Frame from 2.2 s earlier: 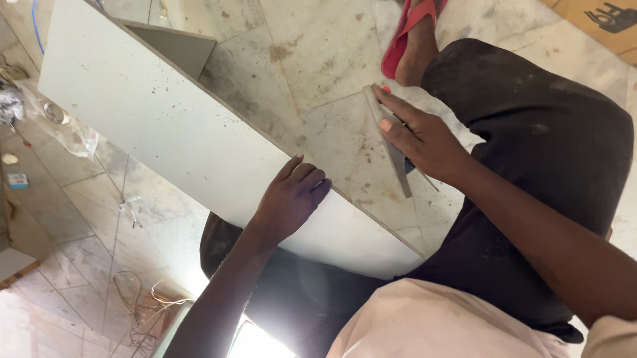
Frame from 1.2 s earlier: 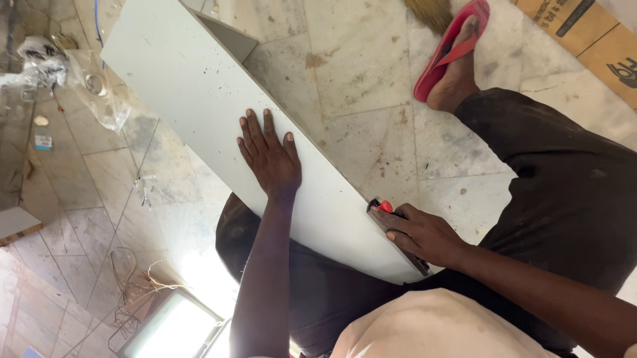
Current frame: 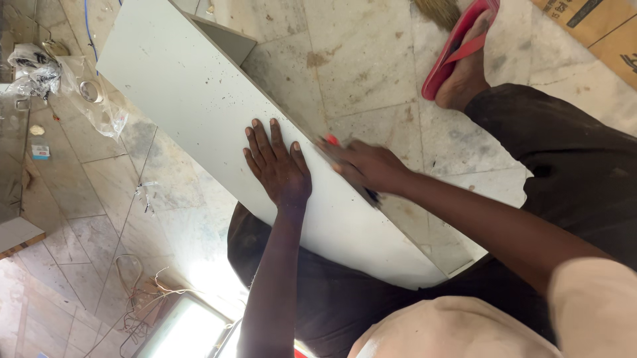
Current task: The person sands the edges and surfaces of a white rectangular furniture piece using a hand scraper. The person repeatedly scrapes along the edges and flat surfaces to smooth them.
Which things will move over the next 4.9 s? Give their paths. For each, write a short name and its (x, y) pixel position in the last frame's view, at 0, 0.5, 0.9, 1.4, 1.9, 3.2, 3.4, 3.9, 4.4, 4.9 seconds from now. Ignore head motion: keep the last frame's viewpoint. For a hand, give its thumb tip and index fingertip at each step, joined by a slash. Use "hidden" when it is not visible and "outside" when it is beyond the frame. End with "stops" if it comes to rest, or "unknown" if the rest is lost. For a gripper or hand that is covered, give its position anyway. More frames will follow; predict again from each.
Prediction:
white rectangular furniture piece: (254, 147) (244, 138) (257, 153) (260, 155) (280, 167) (299, 160) (300, 159) (284, 149) (288, 155) (275, 146)
metal hand plane with red knob: (351, 172) (364, 123) (426, 154) (410, 170) (407, 183) (288, 66) (373, 146) (249, 35) (311, 92) (225, 15)
left hand: (293, 142)/(272, 119) (328, 166)/(327, 144) (357, 208)/(361, 200) (305, 153)/(306, 150) (268, 107)/(261, 89) (249, 82)/(214, 58) (248, 81)/(213, 56) (248, 80)/(212, 56) (249, 86)/(214, 61) (250, 86)/(213, 61)
right hand: (335, 167)/(319, 141) (345, 118)/(333, 79) (408, 142)/(404, 105) (396, 158)/(389, 128) (393, 176)/(378, 147) (279, 65)/(263, 41) (353, 135)/(338, 110) (227, 23)/outside (293, 83)/(283, 60) (202, 5)/outside

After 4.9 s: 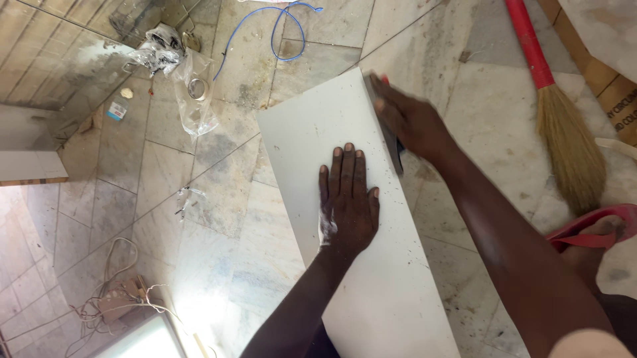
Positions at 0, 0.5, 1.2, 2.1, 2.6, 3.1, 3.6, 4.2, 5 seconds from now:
white rectangular furniture piece: (364, 255) (363, 262) (353, 246) (351, 249) (351, 238) (348, 250) (348, 240) (347, 249) (348, 239)
metal hand plane with red knob: (388, 121) (400, 156) (374, 84) (404, 182) (366, 70) (421, 241) (371, 91) (407, 204) (367, 76)
right hand: (378, 107)/(377, 81) (391, 142)/(391, 114) (360, 66)/(359, 38) (397, 165)/(398, 138) (348, 43)/(349, 20) (411, 217)/(409, 184) (357, 67)/(357, 43) (399, 189)/(399, 158) (355, 54)/(356, 32)

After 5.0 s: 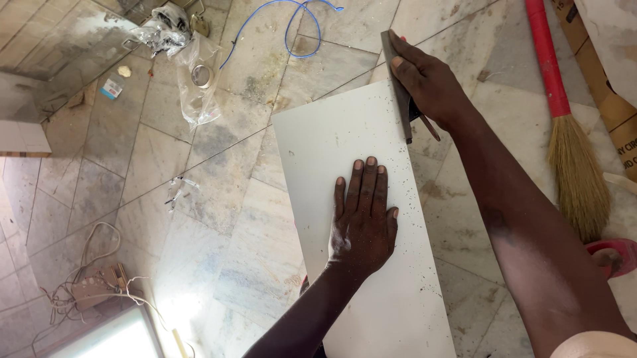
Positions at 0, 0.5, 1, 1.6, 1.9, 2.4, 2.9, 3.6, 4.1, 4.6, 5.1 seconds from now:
white rectangular furniture piece: (368, 263) (363, 274) (366, 272) (369, 271) (373, 275) (366, 272) (365, 260) (366, 271) (369, 278) stops
metal hand plane with red knob: (402, 87) (447, 284) (410, 121) (400, 87) (427, 200) (434, 239) (400, 75) (524, 350) (526, 333) (535, 307) (619, 285)
right hand: (394, 63)/(395, 38) (439, 259)/(437, 221) (404, 101)/(402, 71) (393, 61)/(391, 33) (421, 188)/(420, 154) (427, 219)/(423, 186) (395, 50)/(392, 25) (524, 339)/(516, 293) (521, 312)/(514, 263) (540, 288)/(541, 244) outside

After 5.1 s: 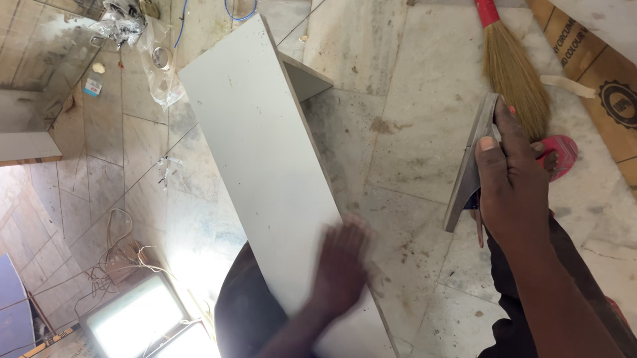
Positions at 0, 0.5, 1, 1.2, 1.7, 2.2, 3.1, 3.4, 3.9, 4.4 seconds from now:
white rectangular furniture piece: (284, 199) (283, 198) (285, 198) (284, 192) (296, 187) (279, 157) (280, 166) (281, 170) stops
metal hand plane with red knob: (475, 164) (444, 178) (430, 181) (411, 198) (371, 240) (342, 148) (355, 179) (316, 76) (361, 197) (323, 96)
left hand: (370, 265)/(369, 227) (318, 200)/(324, 197) (335, 229)/(338, 228) (327, 190)/(330, 180) (294, 95)/(269, 60) stops
right hand: (481, 145)/(498, 108) (448, 158)/(459, 119) (427, 161)/(436, 124) (404, 178)/(407, 144) (367, 232)/(364, 201) (334, 134)/(335, 107) (346, 166)/(347, 138) (307, 65)/(306, 33) (354, 187)/(354, 156) (316, 86)/(313, 54)

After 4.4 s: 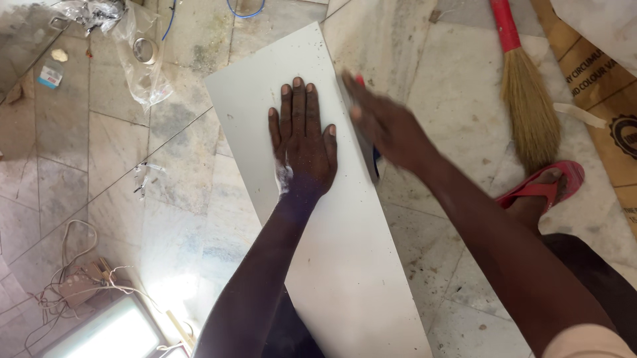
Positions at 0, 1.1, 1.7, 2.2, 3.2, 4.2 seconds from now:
white rectangular furniture piece: (320, 212) (337, 224) (334, 235) (322, 227) (318, 226) (322, 231)
metal hand plane with red knob: (362, 127) (397, 200) (364, 139) (339, 68) (349, 107) (394, 220)
left hand: (330, 124)/(306, 85) (332, 116)/(311, 75) (311, 90)/(291, 61) (312, 89)/(294, 58) (309, 85)/(291, 55) (307, 86)/(293, 47)
right hand: (357, 117)/(352, 81) (389, 190)/(380, 151) (351, 117)/(343, 80) (326, 39)/(315, 4) (336, 83)/(328, 48) (387, 205)/(380, 178)

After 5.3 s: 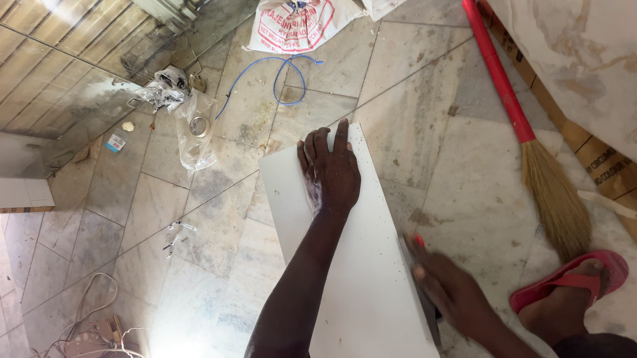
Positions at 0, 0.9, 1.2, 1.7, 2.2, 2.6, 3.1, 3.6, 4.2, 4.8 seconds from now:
metal hand plane with red knob: (424, 288) (416, 261) (411, 245) (376, 125) (413, 251) (374, 134) (393, 188) (372, 131) (415, 260) (370, 122)
right hand: (414, 261)/(409, 232) (410, 241)/(406, 214) (407, 224)/(401, 197) (368, 106)/(362, 84) (407, 230)/(400, 202) (366, 115)/(361, 92) (385, 167)/(381, 143) (365, 112)/(359, 87) (410, 241)/(404, 214) (362, 103)/(357, 79)

